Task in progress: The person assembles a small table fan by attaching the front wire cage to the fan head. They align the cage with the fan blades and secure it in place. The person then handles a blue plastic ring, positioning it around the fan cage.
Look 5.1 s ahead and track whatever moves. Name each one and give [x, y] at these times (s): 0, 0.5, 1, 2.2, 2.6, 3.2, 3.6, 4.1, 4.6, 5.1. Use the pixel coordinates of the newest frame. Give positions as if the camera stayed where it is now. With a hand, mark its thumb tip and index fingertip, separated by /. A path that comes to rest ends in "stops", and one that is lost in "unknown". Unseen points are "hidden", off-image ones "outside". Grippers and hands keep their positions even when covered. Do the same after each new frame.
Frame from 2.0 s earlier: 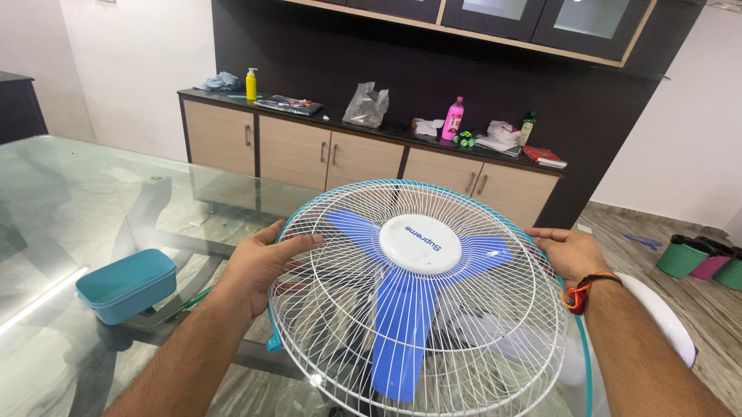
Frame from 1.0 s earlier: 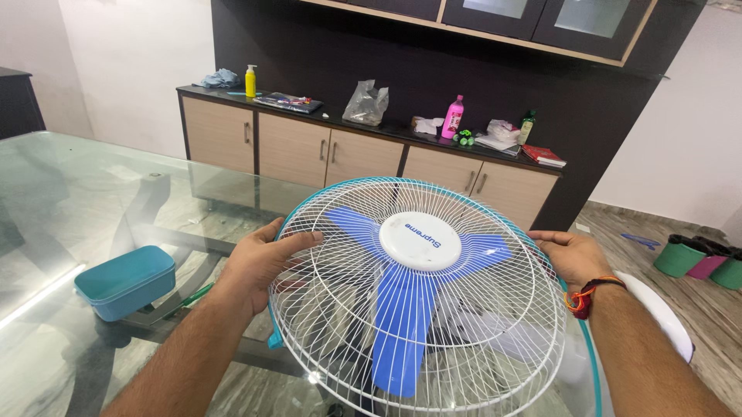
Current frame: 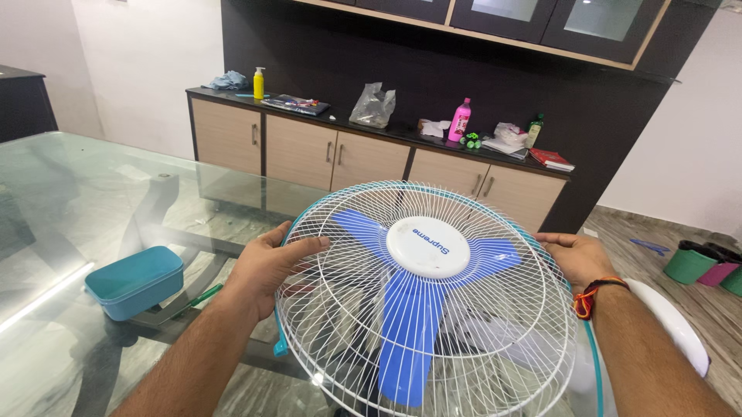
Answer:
teal-blue plastic rim ring: [472, 202] [469, 203] [472, 206] [480, 214] [477, 211] [481, 211] [482, 215] [484, 221] [491, 249] [497, 257]
left hand: [324, 244]/[297, 231] [321, 243]/[301, 232] [320, 245]/[307, 236] [316, 247]/[310, 237] [314, 252]/[292, 238] [319, 267]/[286, 250] [327, 279]/[288, 249] [326, 283]/[291, 252] [330, 282]/[293, 252] [307, 272]/[292, 260]
right hand: [542, 247]/[533, 242] [539, 249]/[531, 248] [547, 264]/[538, 261] [573, 327]/[557, 299] [575, 317]/[566, 292] [572, 324]/[574, 297] [593, 332]/[562, 309] [591, 347]/[574, 319] [589, 344]/[567, 324] [576, 350]/[566, 328]

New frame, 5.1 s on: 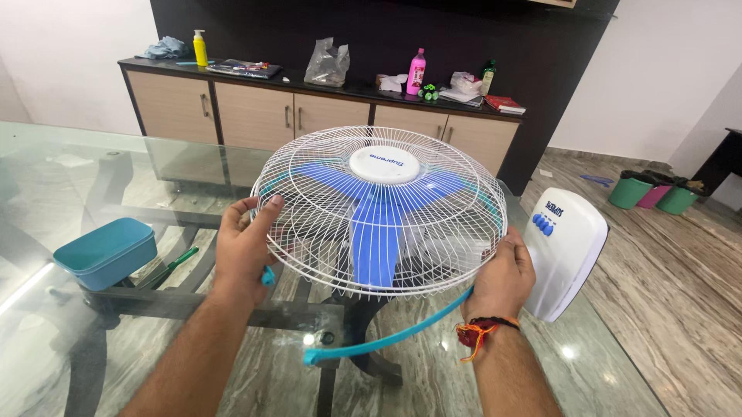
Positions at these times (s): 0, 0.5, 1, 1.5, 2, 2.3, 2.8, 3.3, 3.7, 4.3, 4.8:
teal-blue plastic rim ring: [446, 180] [447, 197] [447, 191] [451, 203] [451, 203] [458, 203] [463, 73] [134, 104] [143, 187] [124, 213] [124, 213]
left hand: [276, 200]/[262, 197] [261, 208]/[276, 214] [236, 205]/[241, 219] [257, 221]/[231, 228] [311, 250]/[315, 251] [272, 255]/[290, 254] [192, 240]/[171, 234] [101, 221]/[141, 219] [109, 269]/[116, 272] [252, 230]/[219, 240] [291, 230]/[288, 217]
right hand: [509, 239]/[502, 226] [506, 245]/[497, 234] [519, 193]/[508, 205] [495, 183]/[492, 195] [522, 203]/[536, 184] [493, 265]/[499, 239] [531, 124]/[523, 111] [165, 217]/[147, 165] [127, 309]/[119, 277] [480, 184]/[490, 160] [555, 243]/[563, 234]

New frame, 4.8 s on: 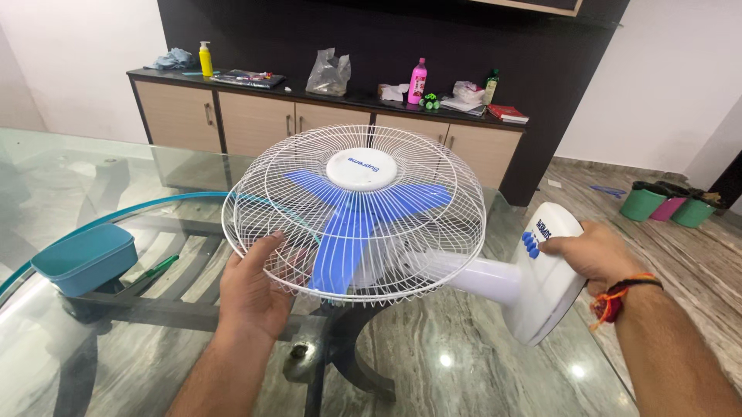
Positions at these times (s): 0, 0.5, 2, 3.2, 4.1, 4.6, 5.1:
white table fan with blue blades and wire cage: [370, 220] [340, 197] [389, 140] [388, 136] [392, 127] [394, 132] [394, 137]
left hand: [275, 236]/[273, 222] [226, 189]/[236, 174] [226, 88]/[225, 6] [160, 87]/[190, 60] [269, 120]/[197, 61] [275, 108]/[212, 50] [278, 100]/[220, 45]
right hand: [544, 246]/[552, 238] [494, 242]/[497, 234] [494, 175]/[474, 166] [482, 211]/[491, 187] [502, 194]/[523, 172] [498, 201]/[542, 190] [496, 196]/[532, 191]

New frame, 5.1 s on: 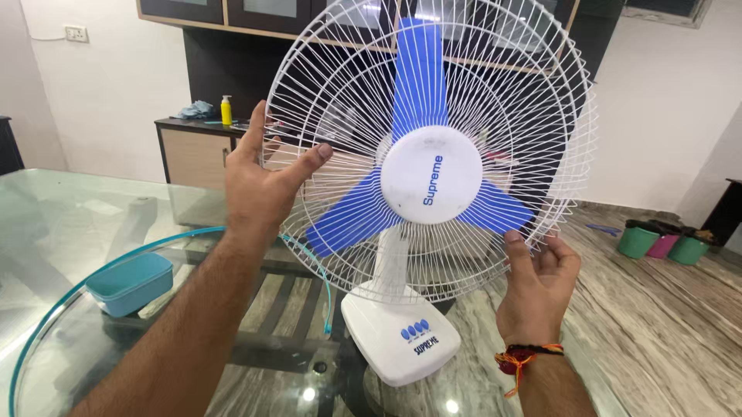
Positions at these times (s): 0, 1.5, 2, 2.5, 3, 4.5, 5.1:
white table fan with blue blades and wire cage: [425, 183] [424, 201] [427, 200] [430, 185] [425, 223] [404, 250] [406, 264]
left hand: [324, 150]/[276, 103] [327, 165]/[261, 114] [327, 166]/[273, 117] [326, 174]/[273, 153] [337, 241]/[312, 249] [309, 240]/[299, 230] [294, 270]/[279, 287]
right hand: [514, 239]/[549, 235] [501, 259]/[539, 256] [506, 258]/[545, 259] [537, 208]/[551, 205] [497, 149]/[531, 151] [488, 225]/[497, 221] [517, 263]/[515, 237]

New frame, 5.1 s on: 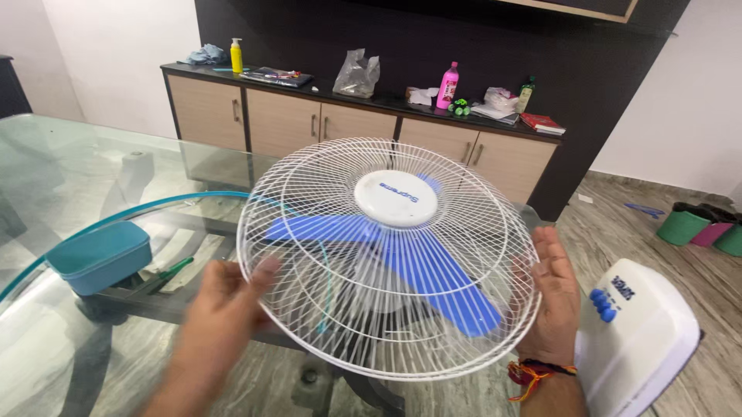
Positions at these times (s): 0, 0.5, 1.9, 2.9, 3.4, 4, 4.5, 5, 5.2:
white table fan with blue blades and wire cage: [406, 258] [395, 258] [386, 262] stops
teal-blue plastic rim ring: [107, 220] [107, 220] [107, 220] [107, 220] [81, 232] [90, 184] [220, 46] [387, 123] [375, 121]
left hand: [269, 265]/[257, 278] [277, 200]/[285, 192] [273, 194]/[273, 191] [304, 318]/[295, 318] [205, 330]/[207, 326] outside [34, 250]/[58, 226] [220, 179]/[226, 195] [228, 188]/[233, 197]
right hand: [541, 265]/[540, 230] [526, 254]/[508, 236] [543, 258]/[524, 240] [394, 371]/[394, 365] [292, 314]/[296, 301] [245, 311]/[261, 279] [297, 225]/[296, 202] [598, 319]/[619, 261] [567, 323]/[581, 275]

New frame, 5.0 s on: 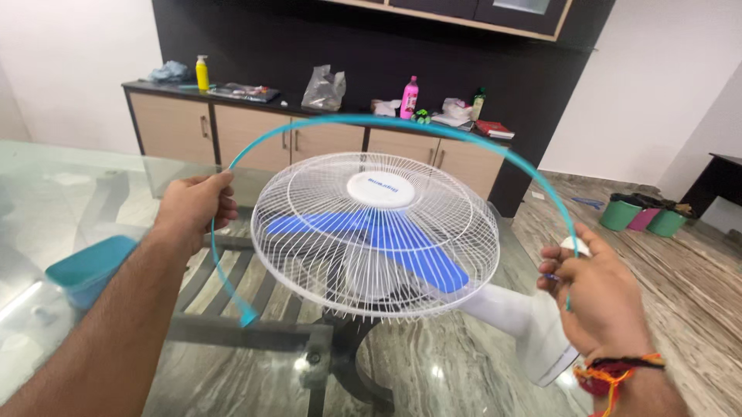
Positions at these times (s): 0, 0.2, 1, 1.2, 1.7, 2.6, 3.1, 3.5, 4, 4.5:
teal-blue plastic rim ring: [377, 120] [366, 119] [366, 102] [372, 117] [381, 113] [375, 135] [372, 135] [369, 138] stops
left hand: [227, 175]/[231, 191] [231, 185]/[235, 194] [228, 170]/[237, 176] [236, 169]/[246, 157] [289, 145]/[277, 152] [309, 146]/[328, 139] [317, 150]/[323, 149] stops
right hand: [559, 271]/[572, 226] [536, 280]/[544, 241] [521, 236]/[509, 237] [505, 200]/[508, 202] [490, 185]/[486, 177] [459, 181]/[455, 175] [454, 175]/[451, 185] [455, 177]/[451, 188] [458, 182]/[453, 192] [452, 178]/[449, 187]

